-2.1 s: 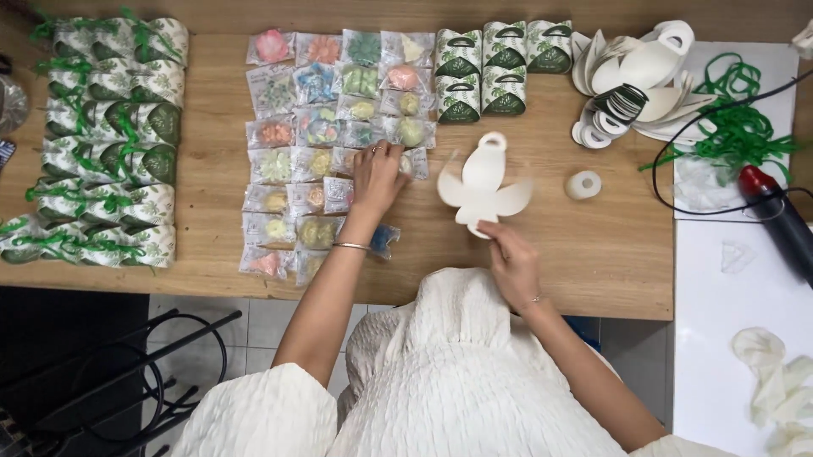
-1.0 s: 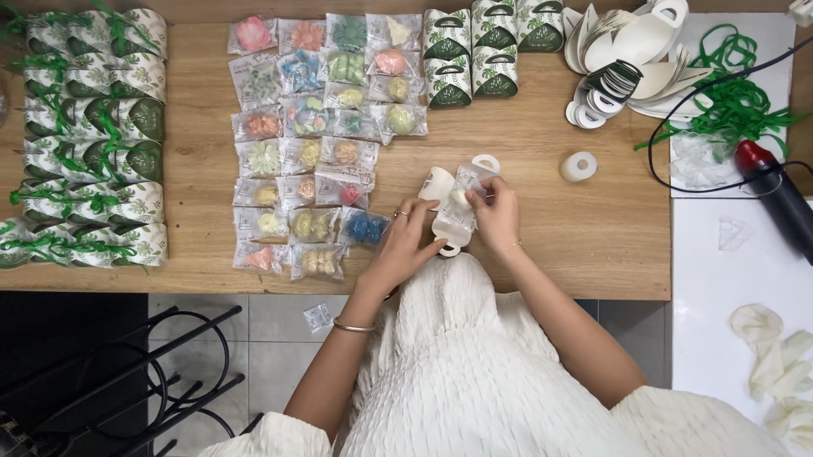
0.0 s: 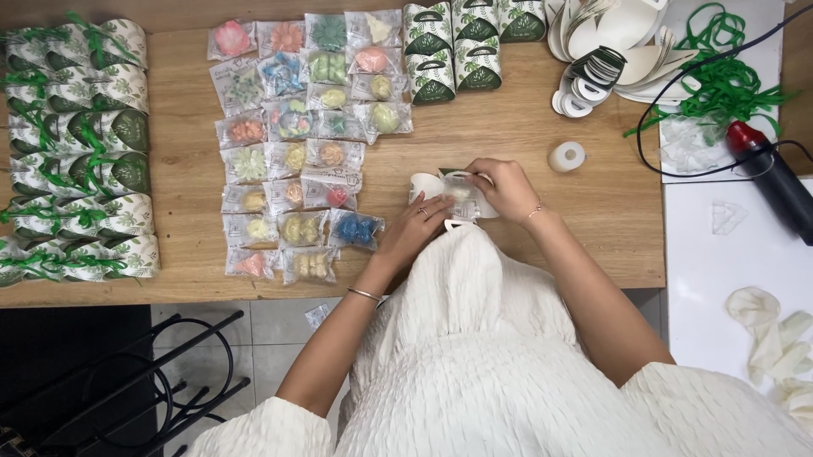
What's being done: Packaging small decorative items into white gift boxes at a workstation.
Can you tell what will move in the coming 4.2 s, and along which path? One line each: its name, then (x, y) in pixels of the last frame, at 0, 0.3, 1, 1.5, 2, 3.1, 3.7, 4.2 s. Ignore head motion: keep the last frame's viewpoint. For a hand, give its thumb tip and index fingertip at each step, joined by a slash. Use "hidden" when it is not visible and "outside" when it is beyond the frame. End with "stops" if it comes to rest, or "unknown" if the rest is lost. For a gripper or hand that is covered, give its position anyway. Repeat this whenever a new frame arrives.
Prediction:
white and green leaf-print gift box: (455, 197) (455, 195) (454, 191) (458, 194) (465, 195) (453, 192) (541, 56) (519, 47)
left hand: (443, 227)/(451, 210) (448, 202)/(444, 200) (431, 194)/(428, 174) (450, 192)/(449, 184) (448, 193)/(444, 187) (452, 202)/(438, 171) (419, 236)/(412, 217) (415, 248)/(410, 231)
right hand: (469, 177)/(468, 172) (471, 195)/(467, 187) (465, 192)/(462, 184) (467, 198)/(466, 183) (481, 202)/(494, 165) (461, 198)/(457, 188) (559, 48)/(559, 43) (609, 17)/outside

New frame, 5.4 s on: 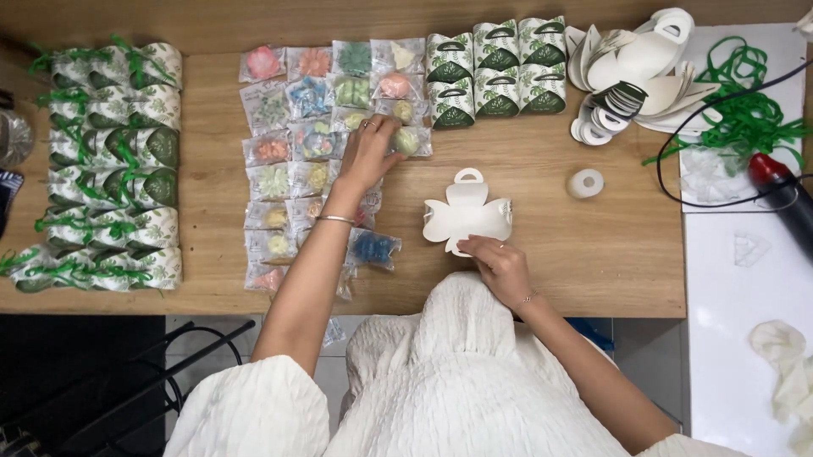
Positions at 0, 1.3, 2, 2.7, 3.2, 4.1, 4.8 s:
white and green leaf-print gift box: (467, 217) (452, 223) (449, 223) (437, 224) (439, 225) (451, 228) (447, 227)
clear packet with yellow-green ornament: (406, 141) (454, 213) (457, 221) hidden hidden hidden hidden
left hand: (403, 157)/(398, 125) (429, 272)/(439, 239) (440, 252)/(447, 240) (447, 240)/(427, 222) (431, 230)/(427, 207) (434, 229)/(432, 221) (433, 229)/(437, 215)
right hand: (474, 253)/(463, 246) (444, 216)/(459, 213) (456, 189)/(467, 154) (452, 229)/(449, 220) (449, 225)/(445, 215) (461, 236)/(465, 217) (450, 238)/(456, 219)

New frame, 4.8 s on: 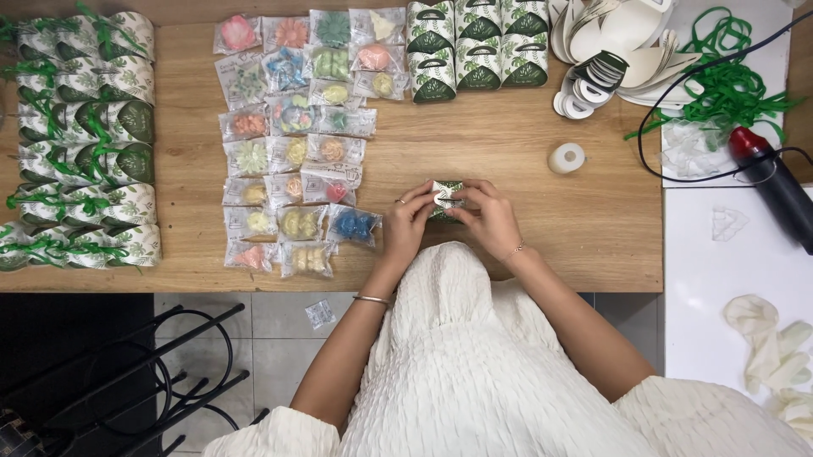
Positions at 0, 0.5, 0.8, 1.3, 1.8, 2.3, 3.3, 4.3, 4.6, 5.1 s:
white and green leaf-print gift box: (446, 201) (434, 200) (435, 162) (427, 123) (416, 115) stops
white and green leaf-print gift box: hidden hidden hidden hidden hidden (583, 33) (467, 196) (446, 192) (440, 191) (438, 194)
clear packet with small yellow ornament: (381, 84) (381, 84) (381, 84) (381, 84) (381, 84) (381, 84) (388, 93) (450, 188) (439, 193) hidden
left hand: (432, 204)/(436, 190) (418, 211)/(421, 193) (395, 231)/(399, 217) (374, 256)/(378, 245) (383, 246)/(388, 236) (369, 224)/(364, 213) (392, 112)/(391, 71) (428, 247)/(425, 209) (434, 232)/(450, 213) (439, 215)/(435, 205)
right hand: (449, 213)/(454, 193) (430, 204)/(435, 193) (438, 162)/(443, 156) (425, 123)/(430, 107) (609, 74)/(607, 67) (592, 94)/(597, 92) (489, 252)/(486, 233) (455, 183)/(458, 166) (454, 191)/(465, 169) (447, 179)/(446, 169)

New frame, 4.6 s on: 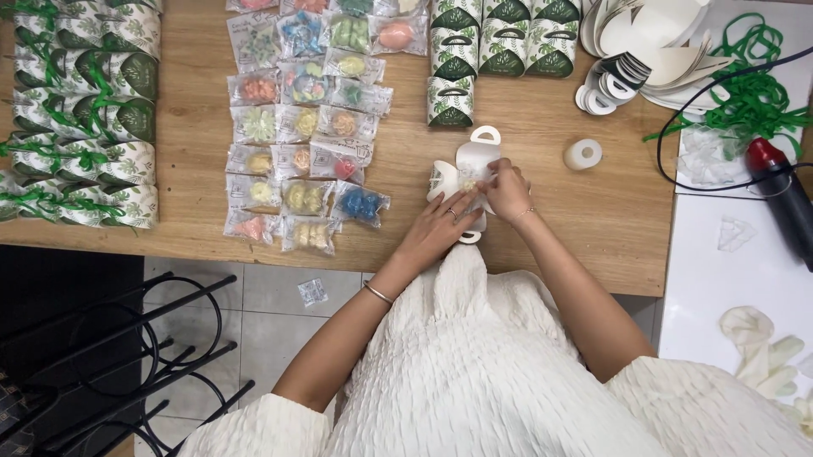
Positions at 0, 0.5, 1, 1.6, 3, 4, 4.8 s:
white and green leaf-print gift box: (467, 184) (468, 187) (472, 189) (473, 190) (479, 190) (503, 113) (488, 96)
left hand: (460, 226)/(478, 208) (469, 210)/(466, 199) (472, 201)/(457, 194) (452, 197)/(455, 175) (465, 194)/(470, 181) (417, 213)/(403, 186) (432, 226)/(426, 201)
right hand: (481, 185)/(494, 164) (481, 173)/(481, 163) (476, 199)/(476, 189) (485, 193)/(479, 185) (481, 207)/(500, 176) (509, 113)/(510, 105) (622, 85)/(631, 54)

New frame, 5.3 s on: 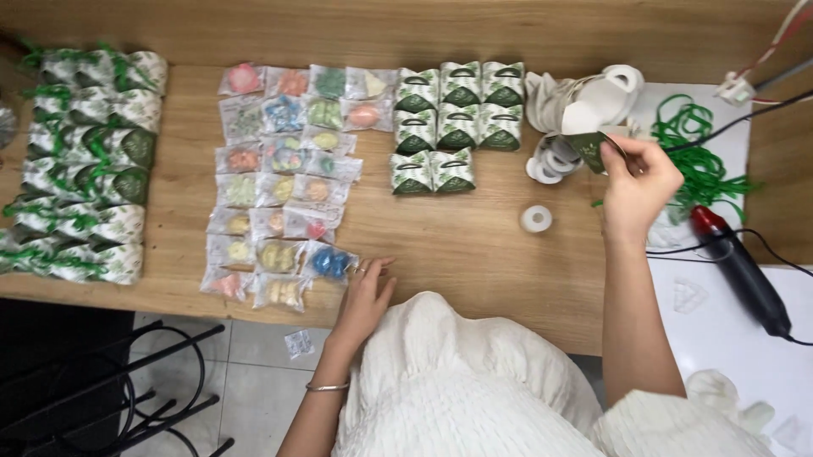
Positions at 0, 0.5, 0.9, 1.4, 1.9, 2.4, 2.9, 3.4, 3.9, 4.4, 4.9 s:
white and green leaf-print gift box: (587, 124) (426, 246) (429, 234) (429, 234) (420, 251) (420, 253) (414, 255) (412, 250) (411, 249) (412, 252) (418, 254)
clear packet with peach-pink ornament: (363, 116) (363, 116) (378, 112) (358, 131) (424, 251) (423, 256) (421, 251) hidden hidden hidden hidden
left hand: (393, 280)/(391, 259) (354, 166)/(350, 156) (379, 118)/(375, 89) (373, 148)/(357, 136) (425, 295)/(405, 242) (407, 284)/(432, 267) (427, 270)/(420, 257) (406, 262)/(404, 248) (385, 249)/(373, 219) (417, 259)/(413, 241) (414, 249)/(419, 240)
right hand: (604, 147)/(609, 140) (436, 287)/(428, 278) (439, 304)/(442, 270) (468, 252)/(484, 231) (437, 248)/(444, 238) (442, 246)/(461, 230) (435, 244)/(434, 238) (428, 253)/(425, 242) (430, 252)/(427, 245) (432, 258)/(427, 246) (425, 267)/(428, 240)

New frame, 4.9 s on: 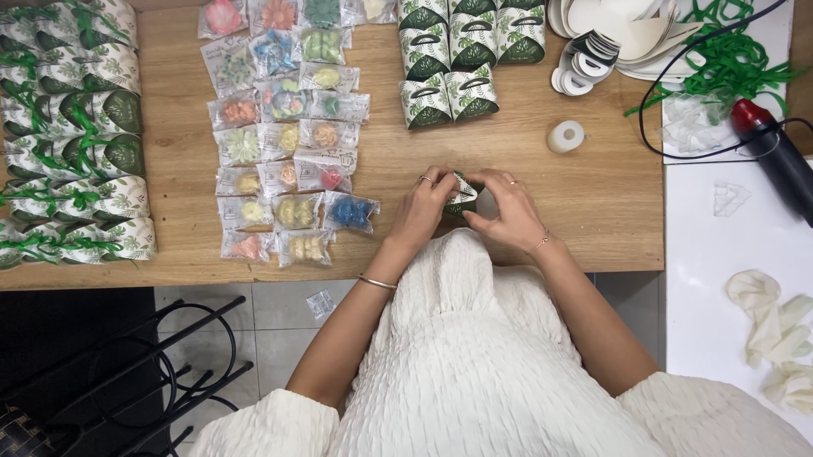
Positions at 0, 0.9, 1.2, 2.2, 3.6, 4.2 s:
white and green leaf-print gift box: (426, 102) (426, 102) (426, 102) (447, 90) (422, 80) (422, 80)
white and green leaf-print gift box: (471, 94) (471, 94) (471, 94) (488, 87) (465, 72) (465, 72)
white and green leaf-print gift box: (462, 194) (465, 192) (463, 190) (530, 79) hidden (494, 41)
white and green leaf-print gift box: hidden hidden hidden hidden (536, 87) (446, 165)
left hand: (450, 192)/(455, 182) (453, 196)/(453, 188) (448, 202)/(453, 182) (450, 107)/(419, 70) (377, 204)/(369, 183) (340, 64)/(338, 52)
right hand: (466, 209)/(466, 180) (475, 207)/(482, 183) (461, 200)/(461, 189) (527, 77)/(525, 73) (528, 158)/(531, 147) (444, 216)/(455, 195)

